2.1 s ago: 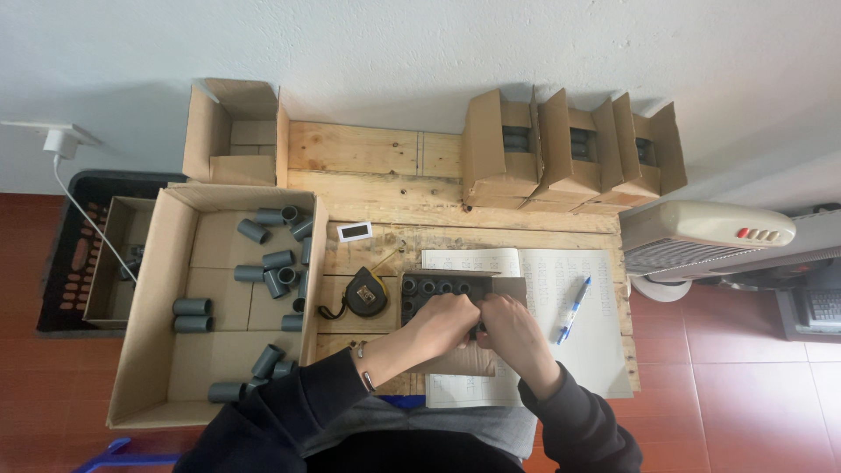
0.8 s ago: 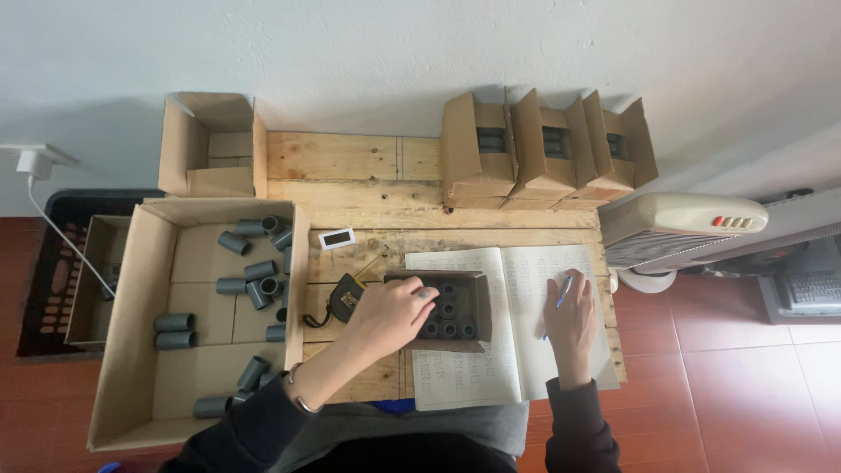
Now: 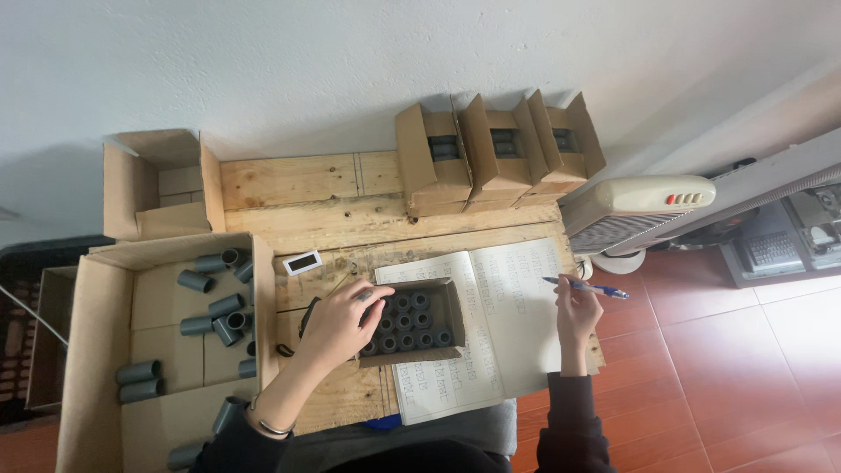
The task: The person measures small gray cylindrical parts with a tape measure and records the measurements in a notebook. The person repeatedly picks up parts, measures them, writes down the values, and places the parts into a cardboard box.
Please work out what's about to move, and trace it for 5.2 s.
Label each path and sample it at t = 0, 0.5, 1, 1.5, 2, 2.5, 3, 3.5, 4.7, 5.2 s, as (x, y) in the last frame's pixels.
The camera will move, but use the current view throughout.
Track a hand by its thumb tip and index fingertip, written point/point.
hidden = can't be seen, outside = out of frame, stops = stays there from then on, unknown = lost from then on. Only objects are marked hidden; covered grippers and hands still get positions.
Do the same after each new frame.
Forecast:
blue and white pen: (587, 288) (588, 293) (558, 302) (527, 307) stops
black and yellow tape measure: (311, 315) (311, 315) (311, 315) (311, 315) (311, 315) (311, 315) (311, 315) (332, 327) (354, 335) (355, 335)
gray cylindrical pipe fitting: hidden hidden hidden hidden hidden hidden (300, 344) (414, 281) (409, 275) (408, 276)
left hand: (379, 304)/(391, 295) (381, 305)/(392, 299) (379, 307)/(392, 299) (381, 311)/(393, 302) (220, 377)/(225, 369) (219, 442)/(223, 430) (300, 367)/(296, 337) (326, 350)/(317, 315) (362, 370)/(371, 306) (359, 373)/(367, 309)
right hand: (563, 278)/(564, 275) (566, 284)/(565, 284) (550, 288)/(550, 279) (552, 295)/(535, 285) (523, 288)/(507, 278) (461, 298)/(440, 297) (353, 369)/(346, 328) (405, 291)/(414, 261) stops

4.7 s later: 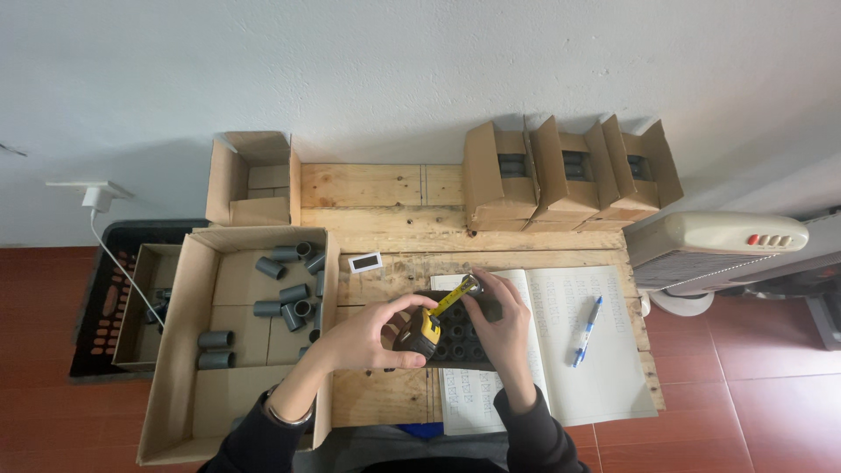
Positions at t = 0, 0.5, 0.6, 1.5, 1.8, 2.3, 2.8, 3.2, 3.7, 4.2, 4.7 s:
black and yellow tape measure: (419, 334) (419, 334) (420, 334) (420, 336) (429, 331) (442, 342) (446, 345) stops
left hand: (426, 368)/(436, 309) (423, 370)/(432, 312) (425, 369)/(433, 310) (423, 370)/(432, 311) (434, 367)/(440, 302) (447, 372)/(452, 313) (450, 376)/(454, 316) (451, 376)/(454, 316) (451, 376)/(454, 316) (449, 375)/(451, 312) (448, 382)/(455, 320)
right hand: (463, 297)/(474, 270) (463, 298)/(475, 272) (464, 299)/(475, 273) (462, 299)/(474, 273) (472, 291)/(475, 271) (480, 293)/(477, 279) (480, 291)/(472, 279) (481, 291)/(472, 278) (480, 292)/(473, 279) (486, 293)/(478, 272) (500, 284)/(484, 282)

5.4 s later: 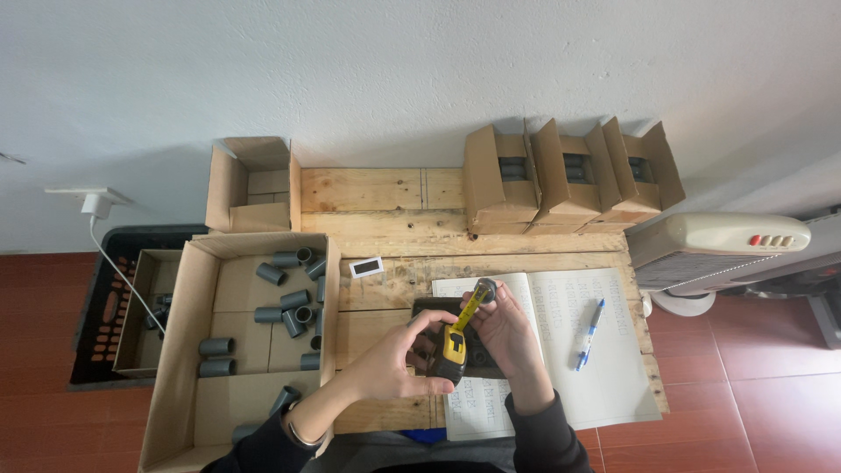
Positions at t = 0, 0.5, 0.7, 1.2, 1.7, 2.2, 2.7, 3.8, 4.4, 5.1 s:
right hand: (498, 290)/(483, 291) (498, 290)/(482, 291) (498, 290)/(481, 292) (497, 290)/(484, 289) (477, 298)/(484, 275) stops

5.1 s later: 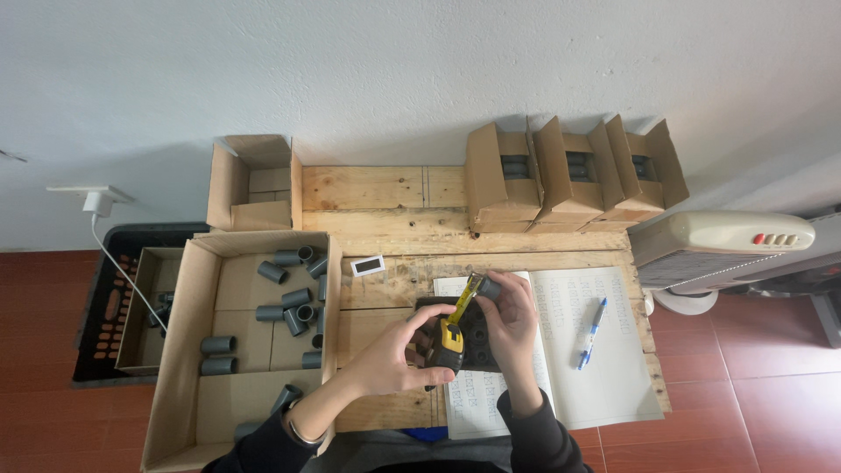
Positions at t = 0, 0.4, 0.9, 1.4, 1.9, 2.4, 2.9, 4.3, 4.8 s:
blue and white pen: (593, 332) (593, 332) (593, 332) (593, 332) (593, 332) (593, 332) (593, 332) (593, 332) (637, 336)
black and yellow tape measure: (448, 346) (448, 345) (448, 345) (418, 310) (389, 339) (380, 341) stops
gray cylindrical pipe fitting: (488, 288) (487, 288) (487, 287) (487, 285) (491, 289) (502, 322) (500, 334) hidden (500, 339)
left hand: (453, 377)/(458, 312) (453, 377)/(459, 312) (453, 377)/(458, 312) (434, 335)/(423, 279) (387, 359)/(385, 331) (403, 302)/(405, 293) (476, 348)/(470, 345) (483, 349)/(481, 336) (470, 333)/(478, 321)
right hand: (481, 296)/(489, 275) (481, 296)/(489, 275) (481, 297)/(489, 275) (487, 294)/(495, 278) (488, 295)/(490, 273) (493, 329)/(491, 312) (501, 340)/(499, 328) (568, 312)/(566, 306) (635, 333)/(633, 310)

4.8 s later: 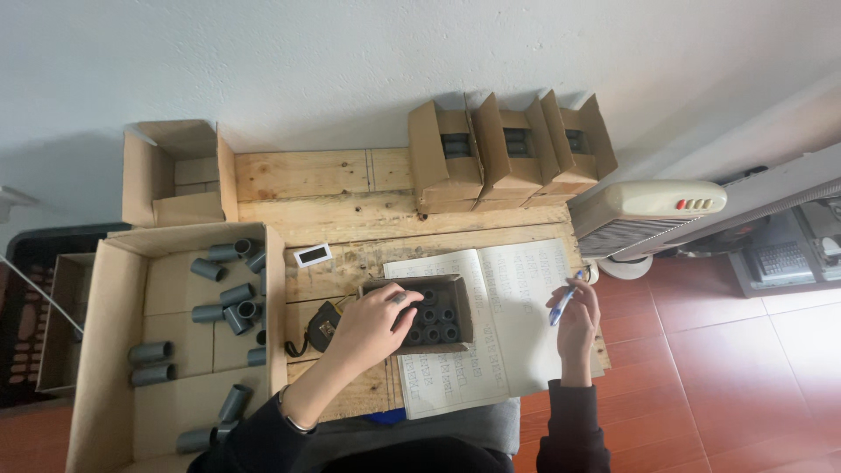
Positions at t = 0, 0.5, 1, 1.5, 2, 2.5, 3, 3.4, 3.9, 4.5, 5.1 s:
blue and white pen: (565, 300) (599, 299) (599, 299) (540, 302) stops
black and yellow tape measure: (323, 327) (323, 327) (323, 327) (323, 327) (323, 327) (323, 327) (323, 327) (323, 327) (323, 327) (319, 328) (365, 329)
gray cylindrical pipe fitting: hidden hidden hidden hidden hidden (223, 435) (212, 415) (202, 397) (393, 331) (424, 280) (420, 277)
left hand: (412, 313)/(420, 300) (412, 314)/(421, 305) (411, 316)/(419, 308) (411, 318)/(418, 310) (380, 310)/(392, 300) (210, 419)/(213, 406) (217, 431)/(221, 433) (211, 392)/(211, 385) (388, 341)/(391, 322) (336, 342)/(331, 321) (379, 353)/(388, 293)
right hand: (571, 299)/(569, 277) (577, 288)/(575, 289) (576, 290)/(574, 290) (553, 295)/(539, 283) (561, 297)/(546, 281) (490, 293)/(473, 288) (471, 300)/(453, 298) (461, 303)/(444, 302) (401, 335)/(399, 304) (424, 280)/(425, 257) (413, 290)/(420, 263)

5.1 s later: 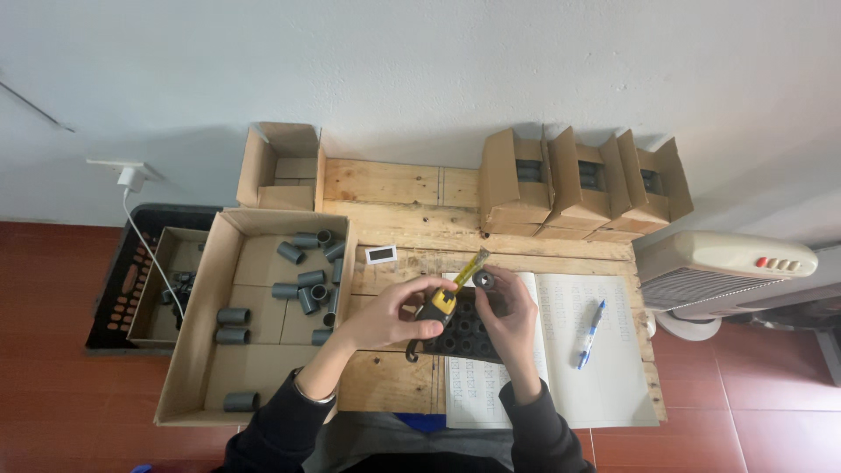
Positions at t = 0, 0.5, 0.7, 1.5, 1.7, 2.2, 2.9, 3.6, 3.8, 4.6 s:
left hand: (447, 335)/(456, 288) (446, 345)/(453, 302) (445, 345)/(452, 303) (445, 345)/(452, 303) (445, 346)/(451, 304) (445, 346)/(452, 304) (452, 353)/(461, 304) stops
right hand: (476, 292)/(486, 268) (478, 289)/(491, 270) (478, 289)/(491, 270) (477, 290)/(490, 273) (478, 291)/(489, 274) (477, 291)/(489, 272) (485, 286)/(486, 267) (485, 286)/(485, 268) (485, 287)/(486, 268) (508, 281)/(496, 274)

